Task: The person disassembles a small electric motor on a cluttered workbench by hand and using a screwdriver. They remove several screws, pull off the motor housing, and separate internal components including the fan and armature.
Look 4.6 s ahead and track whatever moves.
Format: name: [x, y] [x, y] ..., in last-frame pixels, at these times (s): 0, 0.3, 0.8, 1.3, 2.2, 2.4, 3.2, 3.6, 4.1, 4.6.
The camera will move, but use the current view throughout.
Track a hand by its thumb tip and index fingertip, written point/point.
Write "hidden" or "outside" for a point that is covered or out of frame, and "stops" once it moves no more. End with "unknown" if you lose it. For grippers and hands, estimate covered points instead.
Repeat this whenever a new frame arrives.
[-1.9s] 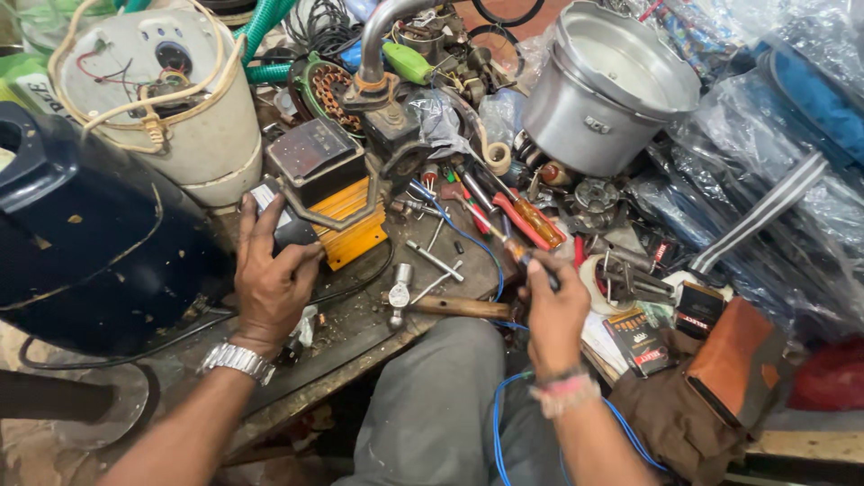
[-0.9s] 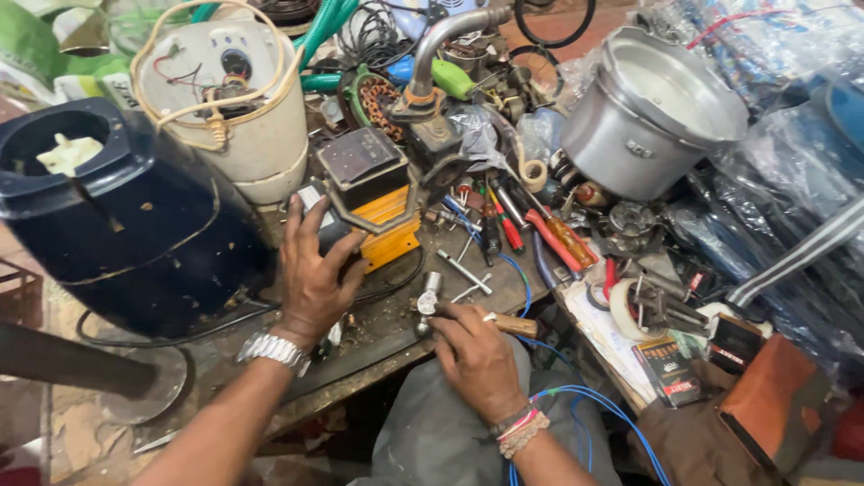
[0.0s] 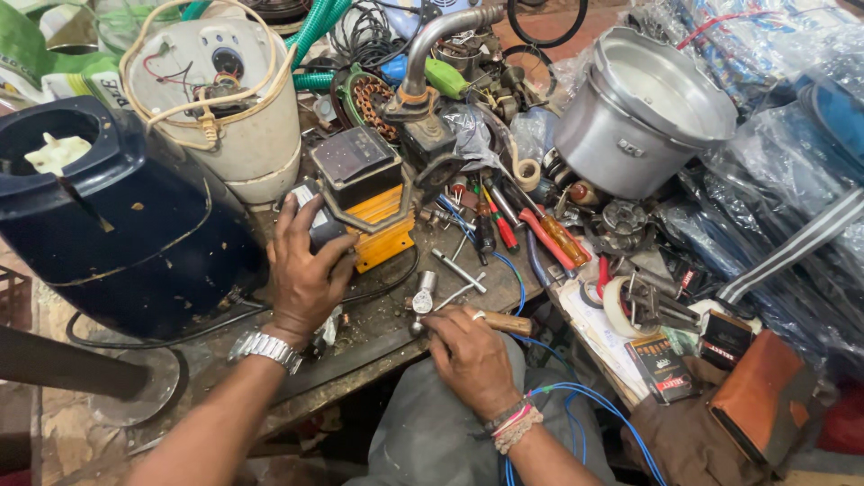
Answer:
left hand: [356, 258]/[352, 242] [358, 252]/[342, 249] [358, 254]/[341, 245] [379, 291]/[374, 281] [290, 160]/[286, 167] [296, 174]/[300, 172] [302, 162]/[302, 165] stops
right hand: [433, 337]/[426, 318] [432, 337]/[424, 319] [430, 338]/[425, 320] [403, 320]/[401, 308] [440, 296]/[442, 288] [442, 296]/[443, 289] [435, 295]/[438, 287] stops

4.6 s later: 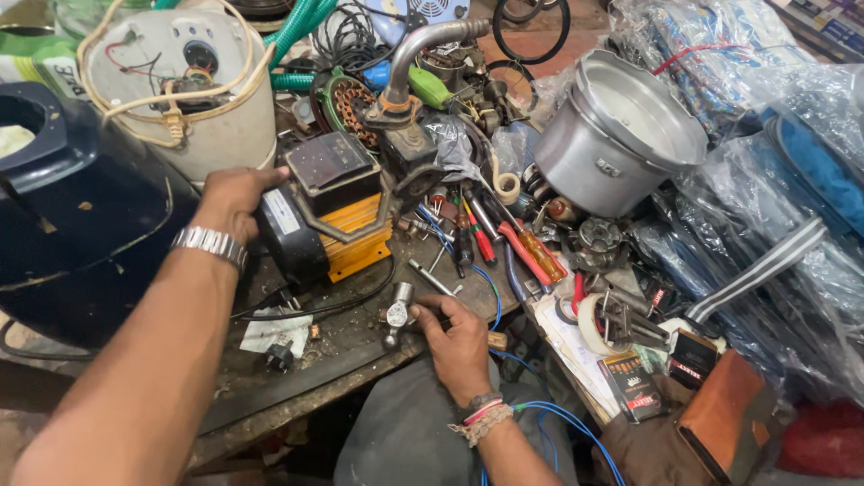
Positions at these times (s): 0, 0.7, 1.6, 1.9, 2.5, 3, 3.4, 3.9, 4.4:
left hand: [284, 171]/[282, 175] [287, 172]/[288, 174] [292, 174]/[283, 183] [290, 176]/[276, 187] [418, 227]/[409, 220] [459, 278]/[453, 267] [457, 286]/[455, 277] [461, 281]/[470, 265] [332, 263]/[283, 174]
right hand: [417, 310]/[421, 303] [421, 308]/[424, 300] [421, 309]/[426, 302] [421, 309]/[425, 302] [445, 301]/[447, 293] [471, 293]/[472, 287] [486, 286]/[490, 277] [471, 286]/[472, 277] [417, 365]/[417, 354]

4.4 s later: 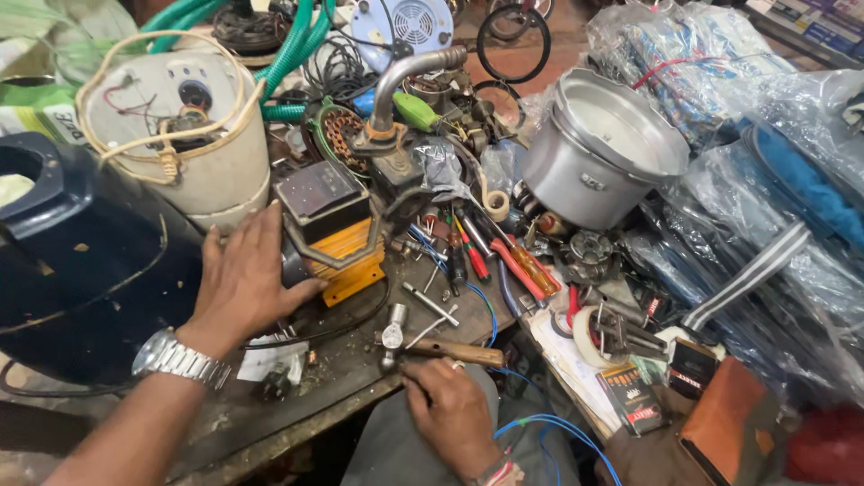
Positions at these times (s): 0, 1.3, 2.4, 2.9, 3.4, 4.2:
yellow and black electric pump motor: [335, 231] [357, 218] [365, 217] [352, 226] stops
left hand: [320, 283]/[269, 198] [355, 287]/[269, 207] [368, 288]/[288, 202] [334, 301]/[297, 223] [328, 262]/[290, 215] [329, 277]/[240, 203]

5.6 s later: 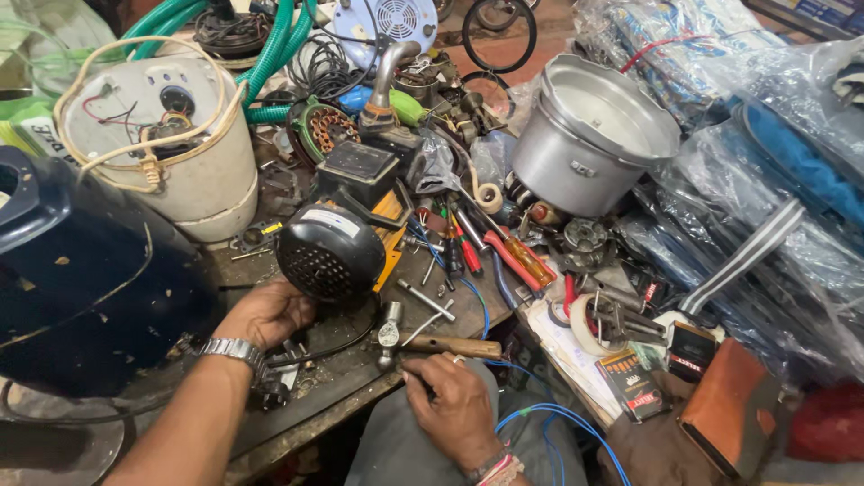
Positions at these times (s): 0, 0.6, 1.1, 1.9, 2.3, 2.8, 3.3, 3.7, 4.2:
left hand: [311, 280]/[309, 275] [320, 280]/[314, 285] [324, 275]/[328, 287] [320, 272]/[300, 288] stops

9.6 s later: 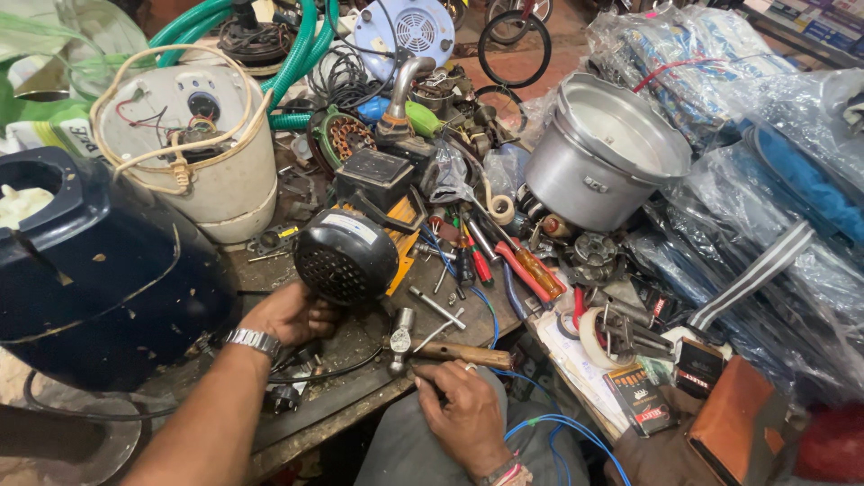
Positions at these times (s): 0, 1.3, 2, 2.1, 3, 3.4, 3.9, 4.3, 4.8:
left hand: [332, 284]/[318, 294] [333, 291]/[325, 295] [338, 292]/[321, 298] [337, 293]/[321, 297] [333, 289]/[330, 296] [325, 295]/[330, 293] [310, 297]/[308, 291] [309, 292]/[299, 294] [416, 354]/[409, 359]
right hand: [419, 383]/[420, 369] [420, 382]/[421, 370] [422, 382]/[423, 372] [421, 383]/[422, 370] [422, 382]/[423, 370] [421, 381]/[422, 369] [420, 380]/[422, 369] [422, 382]/[423, 369] [417, 375]/[422, 349]

